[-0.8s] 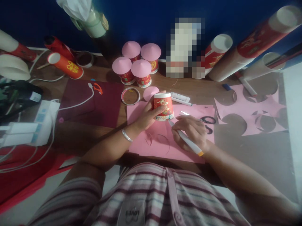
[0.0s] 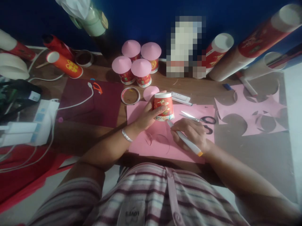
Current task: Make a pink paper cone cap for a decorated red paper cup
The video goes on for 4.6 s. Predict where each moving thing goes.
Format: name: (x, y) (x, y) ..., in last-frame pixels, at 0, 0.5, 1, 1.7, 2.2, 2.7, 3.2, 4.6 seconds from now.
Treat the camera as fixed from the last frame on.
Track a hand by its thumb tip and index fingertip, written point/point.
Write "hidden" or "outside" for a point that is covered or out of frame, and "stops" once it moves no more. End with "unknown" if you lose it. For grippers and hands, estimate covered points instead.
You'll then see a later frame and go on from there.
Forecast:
left hand: (165, 106)/(167, 94) (163, 102)/(166, 97) (163, 103)/(164, 100) (163, 103)/(165, 99) (163, 103)/(165, 99) (161, 102)/(164, 101) (160, 102)/(166, 100) (159, 102)/(162, 96)

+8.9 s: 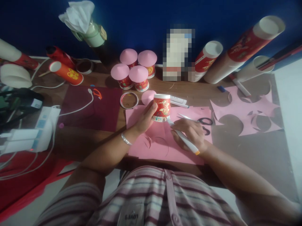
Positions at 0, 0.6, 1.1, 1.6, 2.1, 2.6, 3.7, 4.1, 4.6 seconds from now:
left hand: (154, 103)/(164, 99) (155, 104)/(164, 101) (155, 104)/(164, 101) (155, 105)/(162, 101) (156, 102)/(164, 100) (159, 106)/(164, 100) (157, 106)/(161, 102) (156, 103)/(161, 102) (154, 104)/(160, 101)

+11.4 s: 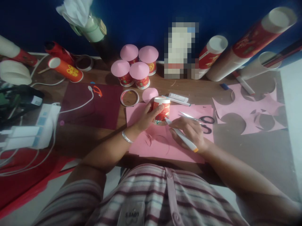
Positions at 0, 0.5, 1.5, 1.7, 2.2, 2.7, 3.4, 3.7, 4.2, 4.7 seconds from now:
left hand: (163, 105)/(165, 101) (161, 103)/(164, 98) (159, 104)/(161, 98) (157, 101)/(160, 98) (159, 102)/(161, 100) (159, 102)/(163, 100) (160, 104)/(162, 98) (157, 103)/(161, 95) (160, 104)/(164, 98) (158, 101)/(161, 98)

